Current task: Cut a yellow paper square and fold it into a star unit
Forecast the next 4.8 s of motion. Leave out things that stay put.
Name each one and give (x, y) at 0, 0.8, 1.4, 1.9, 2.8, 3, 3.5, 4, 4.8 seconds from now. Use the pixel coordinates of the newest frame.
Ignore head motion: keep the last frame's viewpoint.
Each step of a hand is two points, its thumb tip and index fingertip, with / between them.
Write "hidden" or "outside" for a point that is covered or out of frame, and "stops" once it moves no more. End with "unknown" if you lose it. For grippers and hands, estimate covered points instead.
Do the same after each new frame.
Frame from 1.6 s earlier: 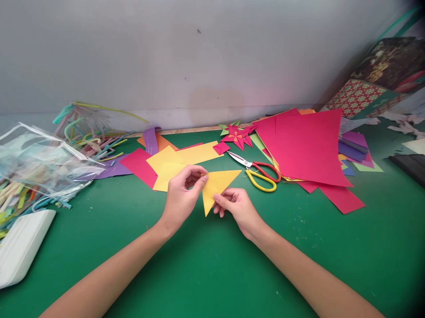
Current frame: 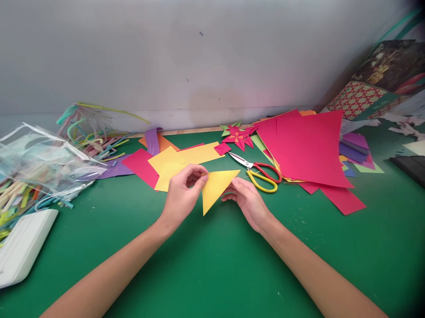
folded yellow paper triangle: (216, 185) (216, 187) (215, 187) (216, 188) (216, 191) (217, 190) (219, 192) (226, 182) (229, 177)
left hand: (208, 176)/(209, 176) (209, 177)/(210, 177) (208, 176)/(209, 176) (210, 178)/(211, 179) (211, 179)/(211, 176) (212, 179)/(212, 178) (215, 181)/(214, 179) (219, 186)/(218, 172) (215, 187)/(217, 178)
right hand: (232, 179)/(222, 183) (233, 179)/(226, 180) (247, 172)/(231, 178) (234, 177)/(225, 175) (227, 184)/(224, 188) (227, 183)/(225, 188) (219, 193)/(217, 189) (228, 182)/(226, 181) (226, 182)/(228, 183)

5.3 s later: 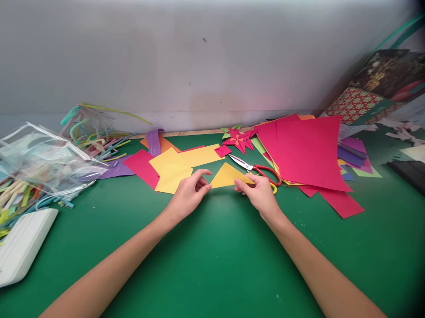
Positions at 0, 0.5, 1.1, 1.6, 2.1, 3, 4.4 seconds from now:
folded yellow paper triangle: (229, 177) (231, 174) (222, 180) (229, 174) (239, 167) (229, 173) (222, 181)
left hand: (210, 184)/(213, 176) (228, 195)/(222, 203) (219, 185)/(215, 193) (209, 176)/(205, 181) (201, 170)/(199, 175) (210, 176)/(213, 185) (219, 191)/(220, 206)
right hand: (234, 179)/(236, 184) (236, 179)/(234, 183) (226, 186)/(224, 192) (232, 180)/(230, 188) (242, 174)/(240, 180) (233, 180)/(231, 187) (228, 186)/(229, 202)

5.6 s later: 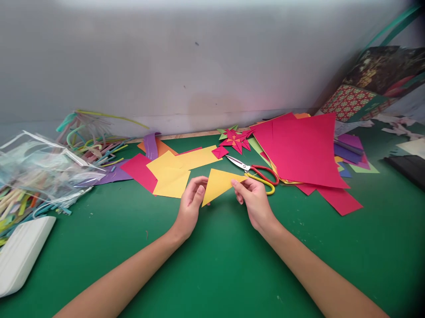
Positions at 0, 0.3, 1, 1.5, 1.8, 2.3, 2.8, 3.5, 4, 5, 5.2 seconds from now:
folded yellow paper triangle: (219, 184) (217, 190) (215, 191) (213, 191) (215, 192) (214, 190) (215, 189) (215, 189) (221, 185) (218, 185) (211, 192)
left hand: (204, 186)/(210, 183) (207, 185)/(205, 176) (207, 186)/(207, 181) (204, 186)/(205, 180) (206, 187)/(206, 178) (204, 186)/(205, 178) (206, 186)/(206, 176) (206, 185)/(206, 177) (195, 181)/(197, 173) (181, 193)/(178, 176) (195, 200)/(197, 188)
right hand: (232, 180)/(236, 190) (226, 184)/(233, 194) (234, 178)/(231, 182) (231, 180)/(231, 195) (229, 182)/(232, 195) (222, 187)/(226, 197) (219, 187)/(224, 199) (220, 187)/(223, 198) (226, 182)/(230, 193) (224, 184)/(230, 196) (217, 192)/(221, 201)

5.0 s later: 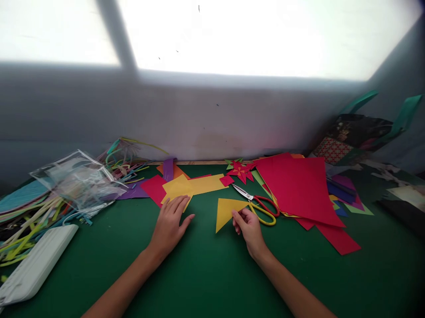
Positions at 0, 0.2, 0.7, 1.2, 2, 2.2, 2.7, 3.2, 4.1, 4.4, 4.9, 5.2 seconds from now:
folded yellow paper triangle: (226, 210) (220, 216) (213, 221) (214, 220) (212, 217) (212, 220) (213, 217) (215, 219) (211, 226) (215, 232) (216, 226) (218, 229)
left hand: (194, 214)/(193, 198) (207, 222)/(208, 211) (208, 225)/(202, 234) (206, 222)/(205, 226) (203, 219)/(203, 222) (207, 223)/(207, 220) (207, 224)/(206, 208) (208, 225)/(208, 214) (204, 221)/(200, 199) (209, 229)/(216, 221) (207, 226)/(213, 219) (212, 241)/(215, 223)
right hand: (232, 210)/(236, 222) (226, 216)/(228, 226) (229, 216)/(227, 209) (227, 218)/(226, 217) (225, 219)/(224, 212) (225, 218)/(223, 220) (222, 226)/(219, 223) (226, 219)/(223, 212) (222, 226)/(218, 215) (227, 225)/(224, 227) (228, 229)/(216, 220) (222, 233)/(216, 228)

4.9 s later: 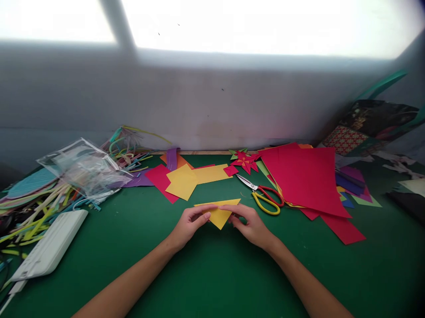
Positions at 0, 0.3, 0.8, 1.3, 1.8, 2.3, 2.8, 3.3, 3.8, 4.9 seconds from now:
left hand: (211, 214)/(217, 207) (217, 227)/(219, 211) (214, 216)/(215, 208) (213, 212)/(216, 212) (209, 208)/(210, 207) (212, 212)/(213, 214) (213, 212)/(213, 215) (215, 216)/(216, 220) (216, 217)/(219, 223) (215, 206)/(215, 213)
right hand: (232, 217)/(220, 208) (226, 220)/(220, 215) (221, 216)/(224, 219) (221, 216)/(222, 215) (221, 222)/(217, 219) (220, 222)/(217, 222) (219, 220)/(219, 222) (220, 218)/(220, 209) (219, 217)/(224, 195) (220, 213)/(217, 211)

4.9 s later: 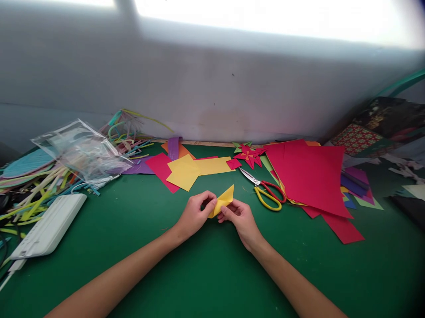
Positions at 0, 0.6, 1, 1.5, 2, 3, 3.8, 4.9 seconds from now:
folded yellow paper triangle: (222, 201) (230, 195) stops
left hand: (217, 199)/(216, 205) (220, 188)/(223, 194) (225, 195)/(225, 200) stops
right hand: (222, 206)/(219, 203) (233, 198)/(231, 197) (231, 199)/(230, 199) (230, 200)/(230, 200) (230, 200)/(230, 200) (234, 197)/(231, 203) (231, 198)/(225, 207) (221, 208)/(222, 211)

